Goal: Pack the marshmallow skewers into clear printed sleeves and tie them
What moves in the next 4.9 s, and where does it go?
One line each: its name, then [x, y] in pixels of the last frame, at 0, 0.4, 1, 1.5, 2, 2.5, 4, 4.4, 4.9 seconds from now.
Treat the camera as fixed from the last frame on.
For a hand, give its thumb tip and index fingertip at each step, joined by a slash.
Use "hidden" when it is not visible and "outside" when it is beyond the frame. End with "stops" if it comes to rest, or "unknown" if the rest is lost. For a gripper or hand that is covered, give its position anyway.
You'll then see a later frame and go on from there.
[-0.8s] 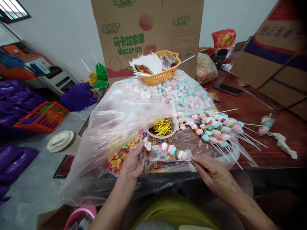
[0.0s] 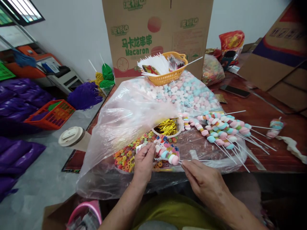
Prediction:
pastel marshmallow skewer: [167, 155] [165, 156] [197, 145] [199, 154] [180, 138] [212, 146] [185, 170] [184, 168] [183, 165]
clear printed sleeve: [153, 150] [156, 150] [158, 153] [166, 159] [177, 160] [168, 162] [176, 169] [177, 167] [178, 165]
left hand: [154, 147]/[156, 145] [157, 147]/[159, 145] [156, 154]/[159, 155] [165, 160]/[168, 160] [177, 165]/[179, 170] [164, 160]/[170, 162] [187, 184]/[180, 173] [199, 191]/[196, 166] [185, 176]/[183, 166]
right hand: [187, 168]/[181, 168] [179, 170]/[173, 171] [224, 164]/[214, 155] [233, 173]/[221, 165] [189, 158]/[192, 159] [228, 168]/[222, 160] [220, 173]/[211, 177] [195, 172]/[194, 174] [204, 162]/[190, 158]

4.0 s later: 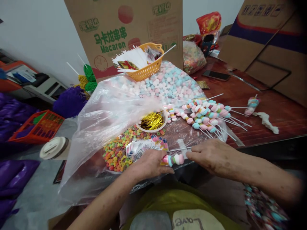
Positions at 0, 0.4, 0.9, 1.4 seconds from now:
pastel marshmallow skewer: [170, 160] [169, 158] [167, 156] [163, 160]
left hand: [173, 173]/[167, 164] [183, 177]/[181, 155] [171, 166]/[170, 157] [162, 174]/[165, 166]
right hand: [200, 157]/[193, 162] [180, 160]/[179, 162] [184, 150]/[172, 149] [181, 148]/[171, 145]

